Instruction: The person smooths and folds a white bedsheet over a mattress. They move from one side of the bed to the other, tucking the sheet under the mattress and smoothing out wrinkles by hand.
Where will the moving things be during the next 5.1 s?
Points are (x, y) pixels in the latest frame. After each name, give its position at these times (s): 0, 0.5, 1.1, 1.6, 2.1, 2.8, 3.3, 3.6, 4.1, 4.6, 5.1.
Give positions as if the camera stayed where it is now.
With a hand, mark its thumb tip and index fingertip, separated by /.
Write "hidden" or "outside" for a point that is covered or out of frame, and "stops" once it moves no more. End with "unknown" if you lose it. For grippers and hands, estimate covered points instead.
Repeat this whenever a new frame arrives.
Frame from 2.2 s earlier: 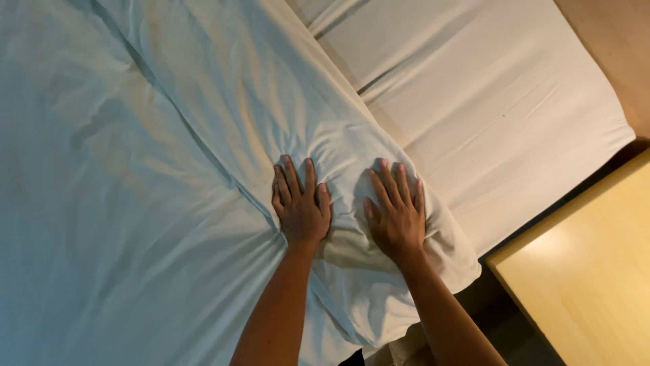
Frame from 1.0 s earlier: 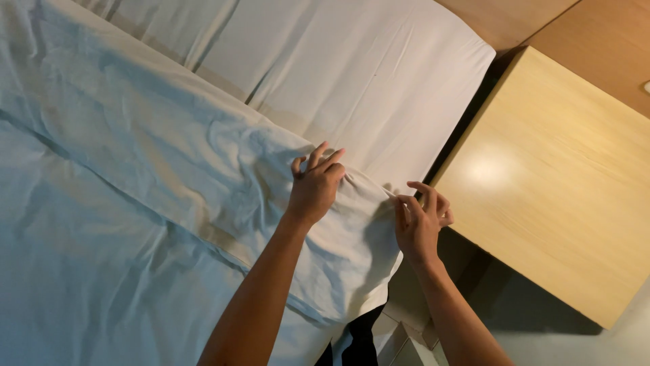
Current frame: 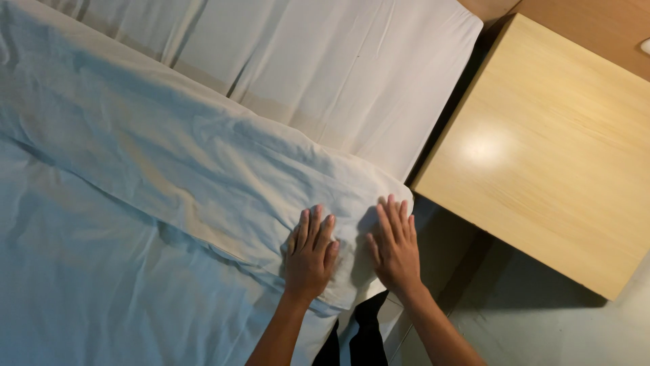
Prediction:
white bedsheet: (173, 203) (142, 235) (52, 259) (37, 261) (111, 267) (152, 271) (160, 268) (158, 254) (104, 275) (49, 257) (53, 232)
left hand: (335, 242)/(330, 215) (324, 260)/(324, 230) (182, 244)/(203, 215) (182, 241)/(190, 217) (297, 283)/(318, 269) (353, 331)/(363, 300) (368, 328)/(381, 321) (366, 342)/(372, 320) (258, 269)/(238, 243) (206, 221)/(172, 198) (203, 206)/(171, 184)
right hand: (371, 234)/(382, 203) (350, 288)/(363, 255) (239, 285)/(240, 234) (278, 257)/(249, 223) (365, 297)/(358, 266) (367, 326)/(392, 291) (380, 317)/(396, 285) (393, 320)/(403, 283) (337, 291)/(341, 260) (276, 219)/(269, 186) (253, 170)/(247, 133)

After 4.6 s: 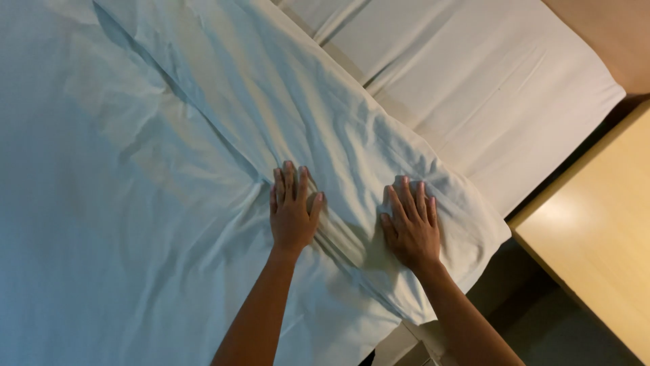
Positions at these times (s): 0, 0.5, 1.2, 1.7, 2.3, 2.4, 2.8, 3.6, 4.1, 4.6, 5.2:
white bedsheet: (198, 178) (201, 159) (197, 151) (187, 157) outside stops
left hand: (320, 196)/(302, 167) (319, 183)/(301, 155) (320, 181)/(304, 154) (324, 182)/(305, 155) (307, 267)/(306, 238) (294, 294)/(294, 256) outside outside unknown
right hand: (384, 216)/(390, 185) (376, 167)/(384, 135) (363, 147)/(370, 118) (341, 194)/(348, 165) (367, 305)/(384, 267) (374, 341)/(399, 301) outside unknown

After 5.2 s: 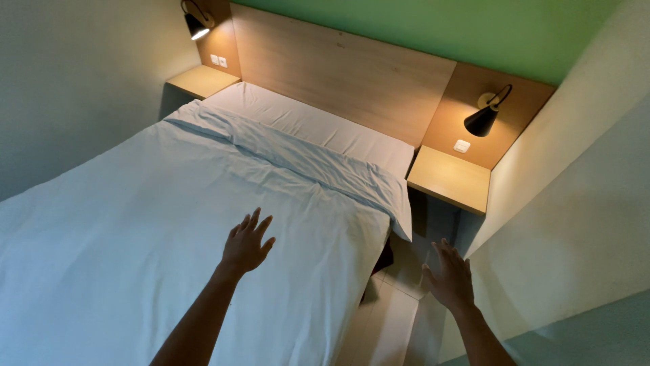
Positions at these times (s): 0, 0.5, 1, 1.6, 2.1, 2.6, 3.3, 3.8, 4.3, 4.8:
left hand: (273, 240)/(269, 216) (222, 289)/(217, 261) (171, 314)/(164, 282) (34, 348)/(32, 311) outside outside outside outside outside outside
right hand: (424, 265)/(435, 240) (391, 292)/(401, 265) (349, 298)/(357, 270) (288, 329)/(303, 300) (173, 343)/(192, 309) (91, 308)/(109, 273) (48, 265)/(65, 236) (11, 236)/(28, 209) outside/(12, 184) outside/(6, 134)

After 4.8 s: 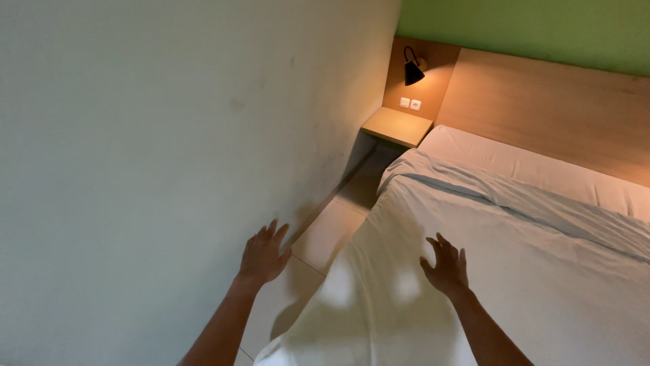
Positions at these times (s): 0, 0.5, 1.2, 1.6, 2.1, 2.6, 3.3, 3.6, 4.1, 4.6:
left hand: (288, 250)/(284, 225) (271, 206)/(268, 188) (270, 168)/(275, 153) (302, 139)/(307, 127) (353, 114)/(358, 104) (387, 108)/(395, 101) (424, 103)/(433, 98) (439, 107)/(449, 102) (458, 125)/(468, 124) (453, 153)/(466, 154)
right hand: (422, 260)/(431, 239) (397, 242)/(409, 224) (375, 232)/(392, 220) (392, 204)/(408, 195) (419, 168)/(434, 162) (436, 159)/(452, 155) (453, 156)/(469, 155) (458, 155)/(474, 154) (450, 162)/(463, 164) (441, 170)/(457, 169)

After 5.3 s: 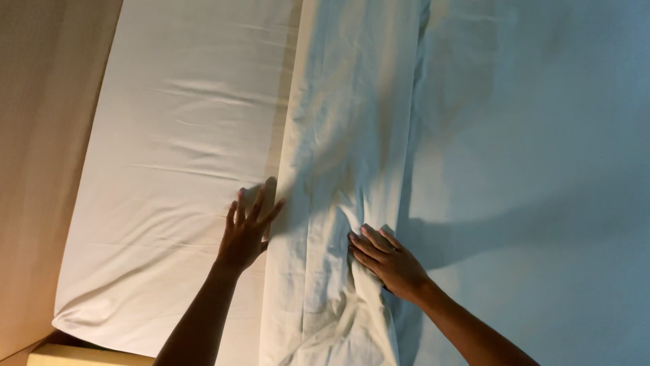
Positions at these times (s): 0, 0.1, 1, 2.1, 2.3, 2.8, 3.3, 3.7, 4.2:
white bedsheet: (467, 178) (468, 175) (432, 174) (403, 207) (395, 206) (396, 210) (396, 217) (393, 213) (394, 206)
left hand: (267, 237)/(281, 199) (268, 239)/(285, 208) (303, 329)/(264, 325) outside outside outside outside outside outside
right hand: (377, 268)/(351, 250) (376, 272)/(353, 252) (390, 292)/(356, 294) outside outside outside outside outside outside

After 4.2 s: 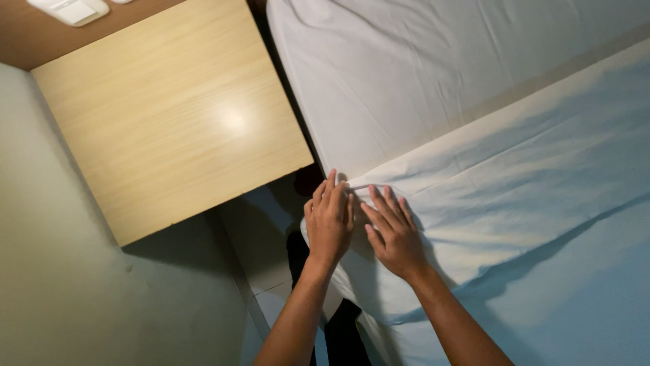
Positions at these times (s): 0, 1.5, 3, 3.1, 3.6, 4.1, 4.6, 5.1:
white bedsheet: (518, 224) (591, 255) (561, 313) (553, 316) (544, 306) (521, 303) (495, 282) (486, 280)
left hand: (350, 198)/(343, 184) (415, 303)/(427, 262) (392, 334)/(375, 301) (393, 335)/(378, 303) (370, 318)/(356, 285) (321, 319)/(315, 300) (298, 292)/(296, 274) (319, 289)/(314, 277)
right hand: (369, 229)/(361, 205) (439, 297)/(438, 255) (425, 311)/(396, 286) (420, 313)/(397, 290) (419, 316)/(400, 290) (420, 324)/(399, 294) (412, 311)/(390, 281) (373, 278)/(348, 258)

